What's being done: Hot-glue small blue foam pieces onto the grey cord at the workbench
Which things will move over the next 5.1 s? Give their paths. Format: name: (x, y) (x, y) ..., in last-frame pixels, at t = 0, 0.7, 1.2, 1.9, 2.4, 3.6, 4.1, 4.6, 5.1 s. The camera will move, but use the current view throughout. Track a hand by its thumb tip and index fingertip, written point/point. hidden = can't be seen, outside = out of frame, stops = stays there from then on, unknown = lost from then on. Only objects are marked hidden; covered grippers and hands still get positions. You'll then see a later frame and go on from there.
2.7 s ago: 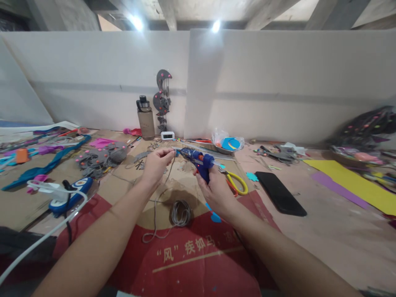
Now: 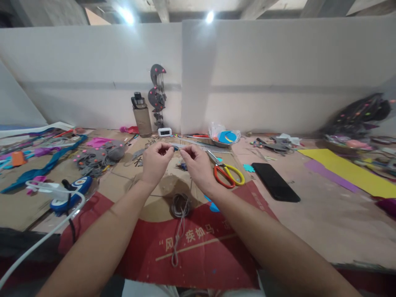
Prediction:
blue hot glue gun: (183, 166) (183, 166) (183, 166) (183, 166) (183, 166) (183, 166) (183, 166) (183, 166) (195, 169)
grey cord: (180, 207) (181, 206) (181, 206) (180, 206) (181, 205) (181, 205) (181, 205) (149, 188) (179, 205)
small blue foam piece: (176, 148) (178, 149) (178, 151) (180, 153) (183, 155) (183, 159) (161, 143) (151, 137) (158, 137)
left hand: (173, 148)/(173, 149) (175, 149)/(176, 150) (176, 149)/(176, 150) (179, 151)/(177, 153) (183, 153)/(183, 150) (182, 158)/(184, 158) (159, 144)/(160, 145) (150, 137)/(149, 139) (157, 138)/(155, 141)
right hand: (181, 151)/(181, 153) (181, 150)/(182, 153) (182, 150)/(183, 156) (183, 150)/(182, 150) (188, 153)/(187, 156) (187, 155)/(187, 160) (177, 160)/(172, 164) (149, 230)/(150, 224) (196, 177)/(203, 176)

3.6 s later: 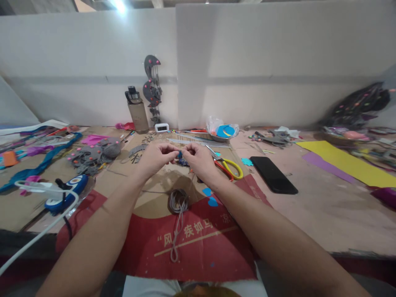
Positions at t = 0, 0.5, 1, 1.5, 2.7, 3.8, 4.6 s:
blue hot glue gun: (183, 163) (183, 163) (183, 163) (192, 165) (193, 147) stops
grey cord: (178, 201) (179, 201) (146, 185) (176, 201) stops
small blue foam piece: (180, 154) (157, 139) (146, 133) (153, 133) (170, 142) stops
left hand: (179, 153)/(181, 153) (154, 140)/(156, 141) (145, 133)/(145, 135) (152, 134)/(151, 137) (170, 142)/(169, 144) stops
right hand: (183, 150)/(183, 155) (173, 156)/(168, 160) (142, 229)/(145, 222) (194, 172)/(200, 171) (191, 158)/(189, 151) stops

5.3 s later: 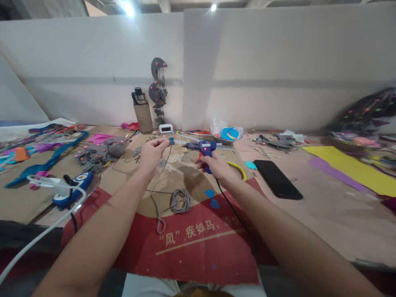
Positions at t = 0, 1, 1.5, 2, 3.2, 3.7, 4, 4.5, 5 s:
blue hot glue gun: (204, 148) (184, 161) (184, 161) (184, 161) (184, 161) (184, 161) (184, 161) (184, 161) (188, 153)
small blue foam piece: (171, 141) (177, 144) (180, 149) (180, 150) (182, 155) (164, 143) (148, 138) (145, 132) (158, 136)
left hand: (170, 140)/(170, 143) (174, 144)/(175, 144) (179, 146)/(179, 149) (179, 148)/(178, 151) (181, 154)/(183, 155) (161, 143)/(163, 143) (148, 138)/(148, 139) (144, 131)/(142, 131) (156, 134)/(155, 135)
right hand: (201, 157)/(199, 156) (180, 148)/(183, 148) (184, 147)/(186, 151) (185, 148)/(186, 149) (185, 152)/(185, 155) (180, 155)/(176, 157) (172, 143)/(167, 148) (171, 184)/(173, 192) unknown

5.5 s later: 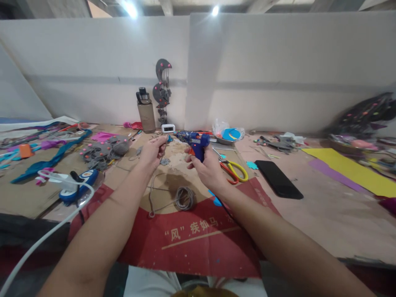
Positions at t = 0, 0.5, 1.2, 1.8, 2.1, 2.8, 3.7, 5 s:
blue hot glue gun: (197, 144) (195, 144) (196, 145) (199, 144) (196, 154) (185, 159) stops
small blue foam piece: (170, 139) (173, 140) (174, 139) (172, 139) (172, 139) (179, 142) (183, 145) (182, 148)
left hand: (168, 137)/(165, 142) (172, 138)/(167, 143) (173, 137)/(171, 140) (170, 137)/(169, 139) (171, 137)/(170, 139) (176, 142)/(177, 143) (180, 144)/(180, 146) (179, 146)/(180, 148)
right hand: (192, 155)/(192, 146) (193, 157)/(191, 151) (194, 157)/(191, 152) (196, 156)/(194, 151) (198, 161)/(202, 160) (181, 144)/(184, 142) (185, 144)/(187, 150) (185, 150)/(185, 146)

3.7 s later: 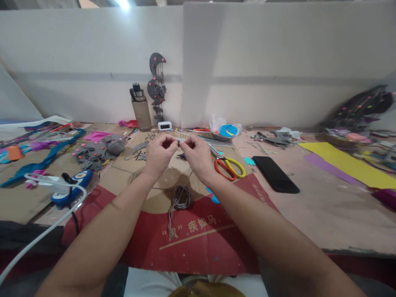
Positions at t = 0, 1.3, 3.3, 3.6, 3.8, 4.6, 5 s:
blue hot glue gun: (182, 157) (182, 157) (188, 159) (193, 156) (195, 155) (194, 143) (193, 143)
small blue foam piece: (179, 143) (178, 146) (148, 132) (157, 133) (160, 135) (169, 136) (171, 138)
left hand: (176, 143)/(177, 144) (176, 144)/(176, 146) (147, 132)/(144, 132) (155, 133)/(153, 133) (158, 134)/(156, 135) (168, 136)/(166, 139) (172, 137)/(169, 139)
right hand: (181, 142)/(184, 149) (181, 149)/(182, 144) (185, 156)/(190, 162) unknown

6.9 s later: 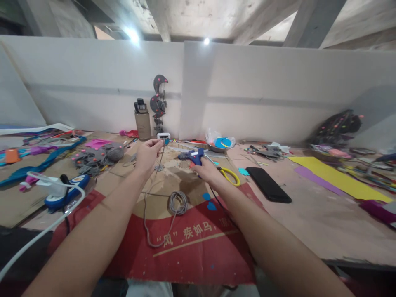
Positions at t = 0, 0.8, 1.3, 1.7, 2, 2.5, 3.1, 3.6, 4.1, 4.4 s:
blue hot glue gun: (193, 152) (182, 165) stops
small blue foam piece: (166, 141) (174, 147) (177, 148) (177, 150) (178, 150) (179, 151) (183, 151) (179, 151) (183, 151) (180, 149)
left hand: (165, 141)/(164, 142) (170, 147)/(171, 147) (174, 147)/(175, 148) (174, 147)/(174, 149) (176, 148)/(175, 150) (178, 149)/(175, 149) (183, 150)/(183, 149) (180, 148)/(178, 151) (184, 149)/(184, 149) (181, 148)/(179, 149)

